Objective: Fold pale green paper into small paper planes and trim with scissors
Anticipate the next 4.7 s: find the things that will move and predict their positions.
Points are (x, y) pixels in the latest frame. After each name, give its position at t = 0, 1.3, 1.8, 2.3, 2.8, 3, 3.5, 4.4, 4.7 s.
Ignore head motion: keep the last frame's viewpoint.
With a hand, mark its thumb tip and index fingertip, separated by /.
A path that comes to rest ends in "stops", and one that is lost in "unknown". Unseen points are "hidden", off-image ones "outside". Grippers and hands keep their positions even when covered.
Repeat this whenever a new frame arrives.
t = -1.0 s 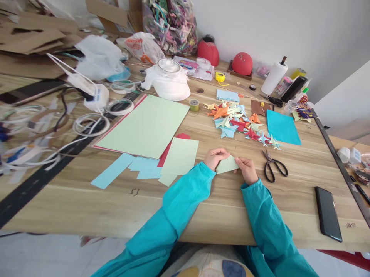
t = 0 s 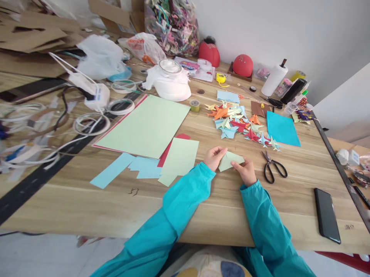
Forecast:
folded pale green paper: (230, 160) (240, 152) (241, 156) (242, 154) (241, 155) (241, 154) (239, 152) stops
left hand: (227, 149)/(226, 154) (237, 158)/(235, 166) (241, 164)/(237, 171) (241, 162)/(238, 169) (240, 163)/(235, 171) (241, 163)/(236, 171) (239, 160)/(237, 168) stops
right hand: (230, 163)/(233, 163) (237, 159)/(236, 159) (236, 159)/(237, 161) (235, 159)/(237, 164) (235, 158)/(237, 162) (236, 158)/(237, 163) (237, 156)/(237, 168) (250, 152)/(242, 164) (249, 152)/(241, 164)

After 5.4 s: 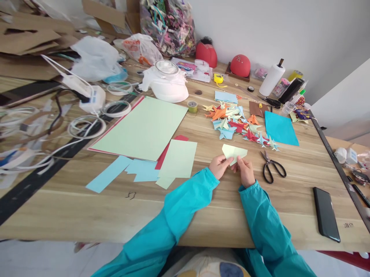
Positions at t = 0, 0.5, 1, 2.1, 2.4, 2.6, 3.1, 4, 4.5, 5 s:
left hand: (235, 158)/(232, 165) (235, 156)/(230, 165) (230, 152)/(227, 167) (239, 165)/(236, 165) (237, 164)/(234, 164) (235, 162)/(235, 164) (234, 161)/(230, 166) (235, 160)/(232, 159) (237, 162)/(233, 163) (229, 152)/(227, 153)
right hand: (237, 157)/(232, 167) (230, 164)/(229, 173) (229, 165)/(228, 172) (229, 165)/(230, 173) (228, 164)/(230, 173) (227, 164)/(230, 174) (225, 165)/(228, 172) (233, 159)/(235, 169) (243, 154)/(235, 167) (232, 161)/(232, 164)

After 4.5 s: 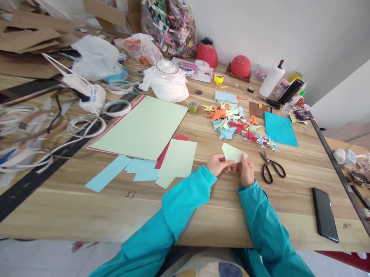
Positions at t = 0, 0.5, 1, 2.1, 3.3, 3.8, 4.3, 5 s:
folded pale green paper: (232, 154) (233, 153) (230, 165) (229, 168) stops
left hand: (237, 162)/(232, 163) (229, 153)/(227, 153) (231, 154)/(230, 153) (233, 161)/(234, 156) (235, 164)/(235, 160) (234, 166)/(234, 162) (231, 160)/(231, 158) (230, 160)/(230, 158)
right hand: (243, 155)/(235, 167) (232, 161)/(232, 164) (235, 160)/(237, 158) (235, 160)/(234, 163) (233, 163)/(233, 166) (232, 164)/(233, 166) (232, 164)/(233, 160) (231, 164)/(232, 159)

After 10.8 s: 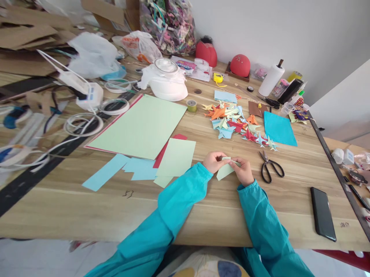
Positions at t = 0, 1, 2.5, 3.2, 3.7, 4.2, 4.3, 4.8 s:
right hand: (229, 162)/(228, 164) (227, 163)/(227, 166) (228, 162)/(228, 166) (228, 163)/(228, 167) (228, 163)/(228, 165) (228, 165)/(229, 168) (228, 165)/(229, 168) (227, 165)/(230, 172)

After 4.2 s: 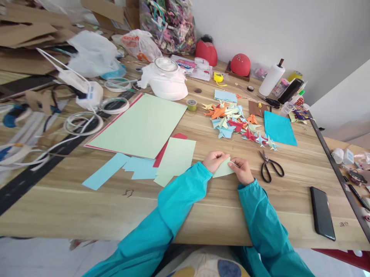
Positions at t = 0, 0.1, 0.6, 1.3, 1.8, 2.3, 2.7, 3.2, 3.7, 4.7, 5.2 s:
folded pale green paper: (223, 168) (223, 168) (223, 170) (224, 168) (225, 168) (224, 170) (225, 173) (225, 174) (225, 176) (233, 161) (233, 154)
left hand: (231, 155)/(225, 162) (230, 155)/(225, 162) (232, 158)/(224, 164) (231, 157)/(224, 163) (231, 157)/(224, 163) (230, 154)/(222, 163) (232, 160)/(223, 166) (231, 160)/(223, 166) (231, 163)/(226, 167) (231, 159)/(227, 161) (230, 157)/(227, 163)
right hand: (228, 164)/(229, 168) (228, 164)/(229, 168) (227, 165)/(230, 171) (229, 167)/(226, 168) (228, 167)/(227, 169) (228, 163)/(232, 171) (230, 163)/(231, 170) (230, 164)/(231, 170) (229, 165)/(231, 170) (236, 157)/(235, 160) (231, 161)/(232, 158)

